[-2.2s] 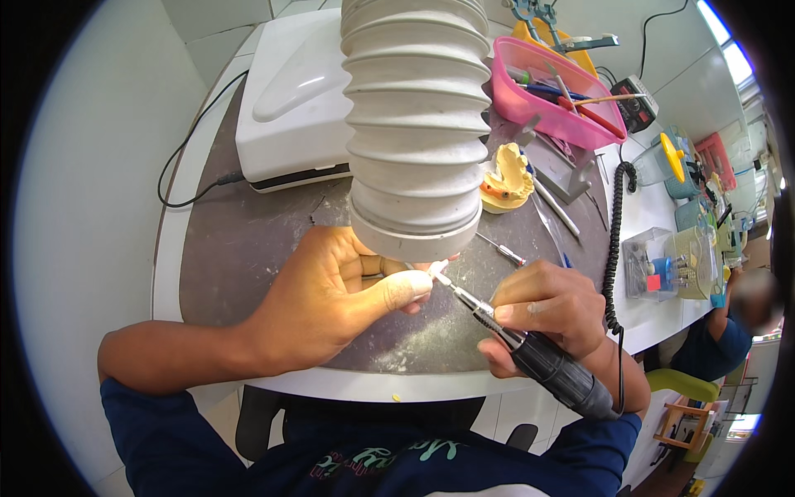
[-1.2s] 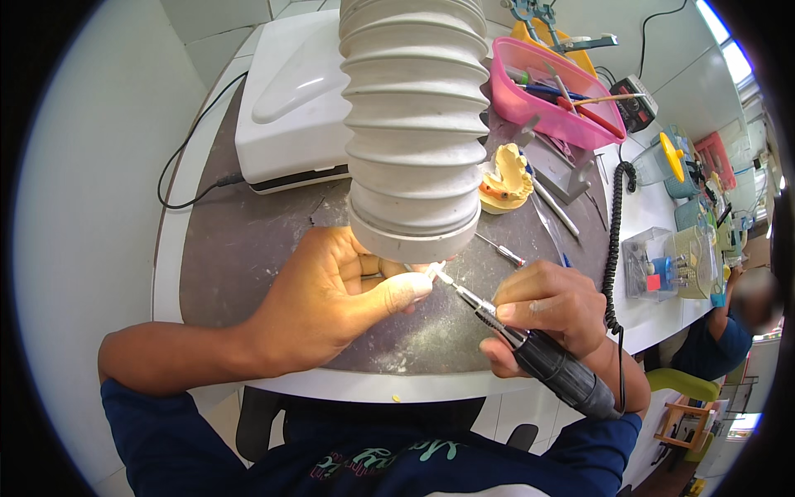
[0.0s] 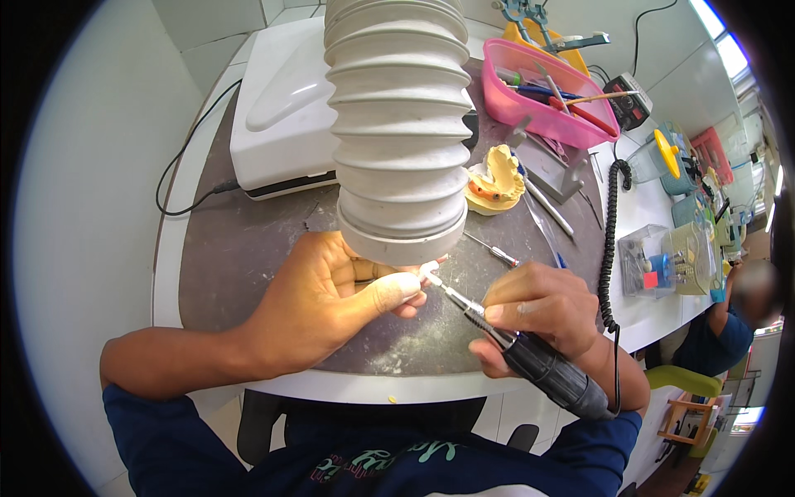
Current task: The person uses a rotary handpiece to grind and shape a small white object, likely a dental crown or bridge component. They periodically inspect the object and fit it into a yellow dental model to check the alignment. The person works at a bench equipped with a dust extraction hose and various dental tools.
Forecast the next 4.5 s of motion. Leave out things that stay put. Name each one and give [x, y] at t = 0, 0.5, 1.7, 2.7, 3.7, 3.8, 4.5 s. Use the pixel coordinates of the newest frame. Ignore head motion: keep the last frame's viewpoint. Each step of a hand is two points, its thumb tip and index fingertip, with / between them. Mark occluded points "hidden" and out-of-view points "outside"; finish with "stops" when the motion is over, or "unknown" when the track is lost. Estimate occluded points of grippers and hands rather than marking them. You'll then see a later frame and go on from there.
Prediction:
black and silver rotary handpiece: [528, 355] [529, 350] [527, 353] [528, 351] [554, 362] [555, 359] [520, 343]
left hand: [419, 278]/[432, 257] [419, 279]/[432, 257] [421, 280]/[431, 261] [419, 282]/[428, 258] [423, 289]/[431, 249] [422, 289]/[430, 249] [397, 279]/[418, 272]
right hand: [464, 339]/[492, 309] [464, 335]/[493, 307] [466, 331]/[495, 305] [464, 331]/[491, 308] [486, 342]/[502, 316] [483, 335]/[502, 308] [448, 305]/[469, 287]

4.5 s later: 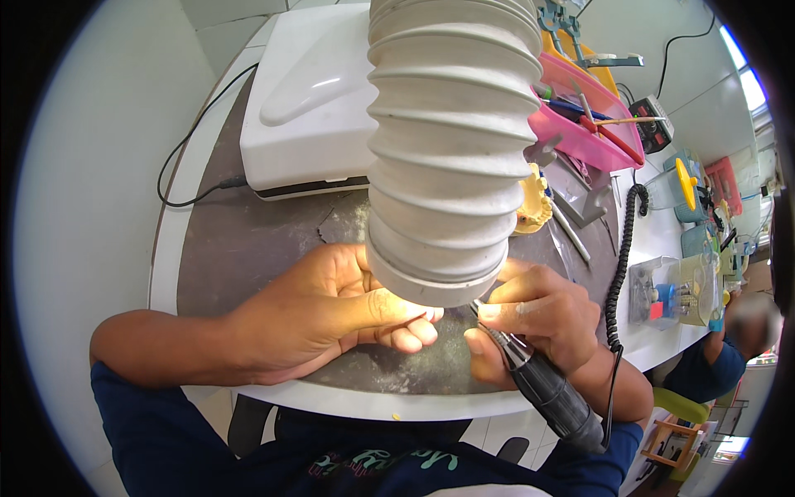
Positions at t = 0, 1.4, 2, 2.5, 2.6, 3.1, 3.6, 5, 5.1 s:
black and silver rotary handpiece: [534, 375] [541, 376] [543, 353] [571, 366] [573, 368] [537, 381] [540, 373] [536, 381] [536, 382]
small white dental crown: hidden hidden [453, 305] [429, 298] [435, 300] [438, 305] stops
left hand: [418, 302]/[437, 293] [428, 296]/[441, 272] [439, 313]/[451, 282] [425, 305]/[435, 283] [427, 304]/[436, 283] [424, 308]/[438, 284] [424, 306]/[437, 288] [430, 309]/[437, 268] [431, 308]/[436, 266]
right hand: [464, 329]/[489, 314] [466, 338]/[486, 318] [470, 303]/[487, 287] [486, 335]/[489, 296] [494, 339]/[499, 306] [465, 360]/[501, 334] stops

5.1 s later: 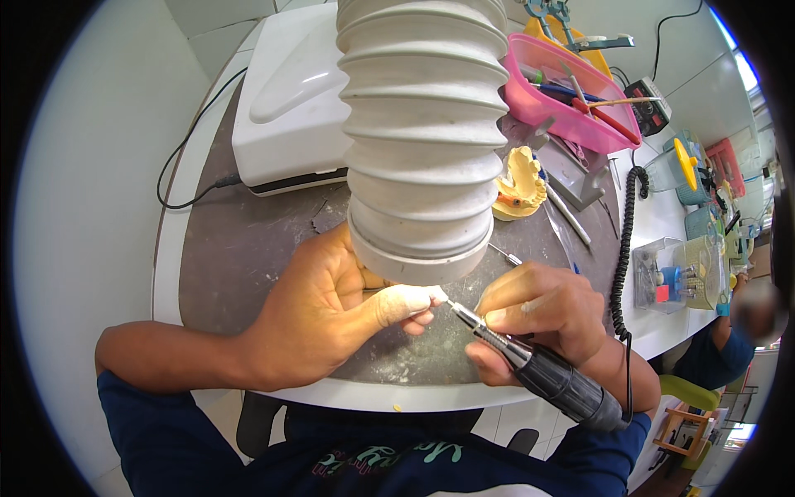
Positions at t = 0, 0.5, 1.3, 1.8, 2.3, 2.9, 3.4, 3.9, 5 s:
black and silver rotary handpiece: [537, 368] [544, 364] [543, 369] [542, 374] [552, 363] [553, 359] [544, 364] [536, 371] [527, 372]
left hand: [425, 295]/[430, 253] [417, 301]/[433, 260] [424, 301]/[430, 275] [425, 305]/[433, 262] [417, 308]/[433, 261] [412, 275]/[419, 231] [412, 281]/[424, 241] [422, 293]/[435, 251] [422, 292]/[436, 260]
right hand: [461, 347]/[495, 319] [467, 349]/[501, 321] [464, 350]/[499, 321] [466, 350]/[496, 324] [472, 351]/[508, 319] [477, 337]/[516, 300] [462, 337]/[505, 310] [452, 339]/[498, 314] [452, 336]/[490, 307]

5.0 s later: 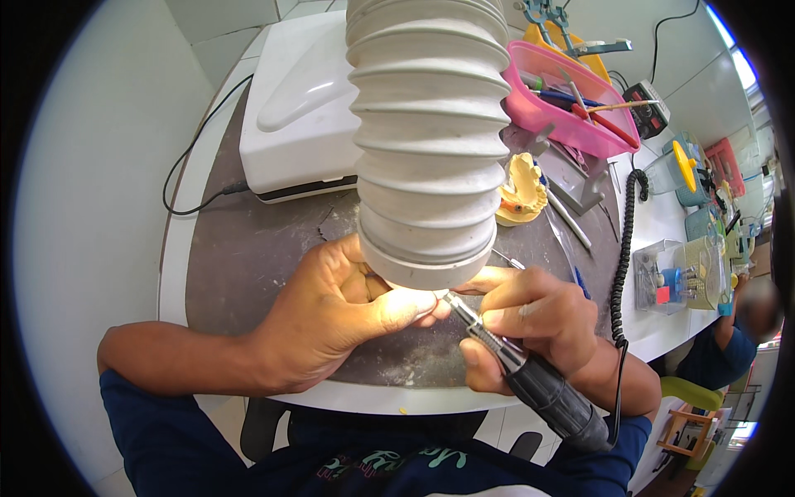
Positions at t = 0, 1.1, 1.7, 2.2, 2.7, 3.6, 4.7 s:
black and silver rotary handpiece: [529, 374] [532, 374] [554, 365] [542, 375] [536, 372] [540, 363] [534, 362]
small white dental crown: [440, 294] [440, 295] [423, 291] [435, 299] [436, 296] stops
left hand: [426, 297]/[439, 266] [424, 297]/[437, 260] [416, 297]/[422, 264] [431, 309]/[443, 284] [435, 305]/[440, 292] [424, 297]/[430, 286] [422, 293]/[426, 288]
right hand: [456, 340]/[493, 311] [467, 345]/[496, 309] [481, 343]/[518, 309] [463, 348]/[505, 324] [462, 342]/[500, 322] [471, 337]/[501, 302] [463, 332]/[493, 314]

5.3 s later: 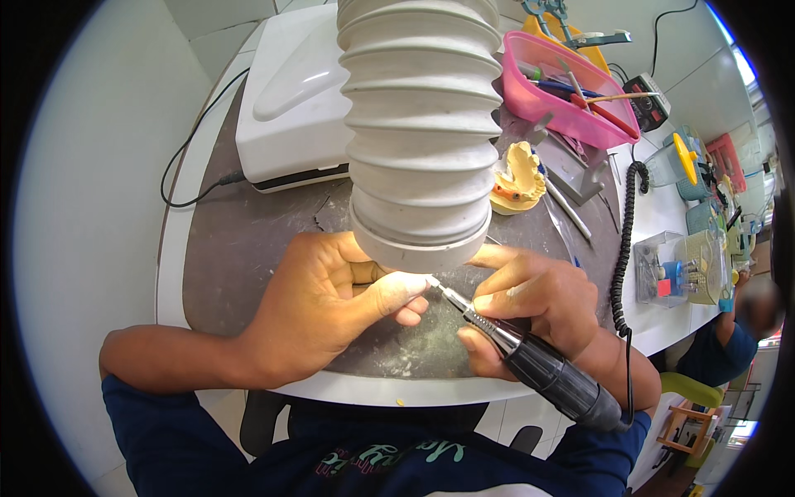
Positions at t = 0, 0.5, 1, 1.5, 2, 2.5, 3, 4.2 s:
black and silver rotary handpiece: [532, 358] [534, 351] [578, 338] [625, 257] [610, 218] [610, 253] stops
small white dental crown: [430, 281] [428, 278] [423, 271] hidden hidden hidden hidden [446, 257]
left hand: [418, 279]/[423, 275] [417, 275]/[422, 266] [421, 283]/[424, 263] [385, 271]/[401, 264] [384, 261]/[401, 249] [392, 270]/[396, 256] [448, 262]/[443, 250] [440, 257]/[441, 246]
right hand: [460, 328]/[490, 295] [462, 321]/[495, 291] [507, 319]/[534, 293] [617, 289]/[621, 266] [603, 258]/[619, 246] [460, 253]/[476, 246] [472, 250]/[482, 244] [461, 276]/[478, 270]

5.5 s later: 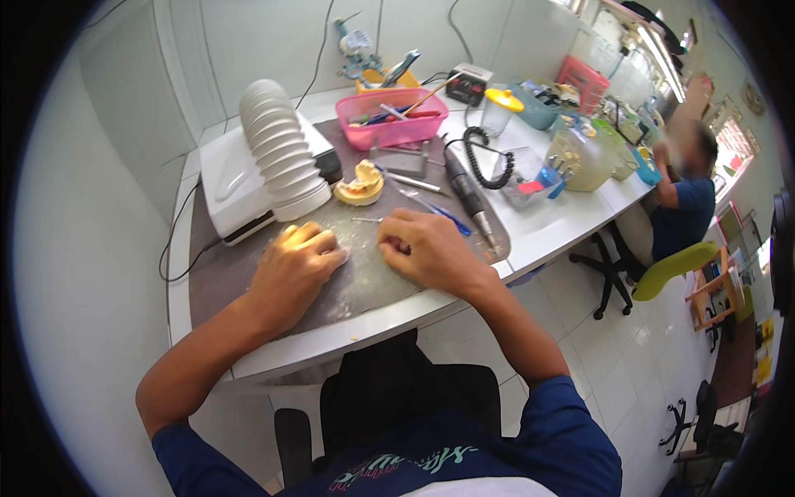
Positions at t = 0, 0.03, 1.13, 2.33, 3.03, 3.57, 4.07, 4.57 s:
left hand: [327, 263]/[343, 254] [329, 262]/[344, 253] [367, 269]/[369, 256] stops
right hand: [387, 238]/[389, 233] [387, 242]/[388, 237] [380, 266]/[382, 256] stops

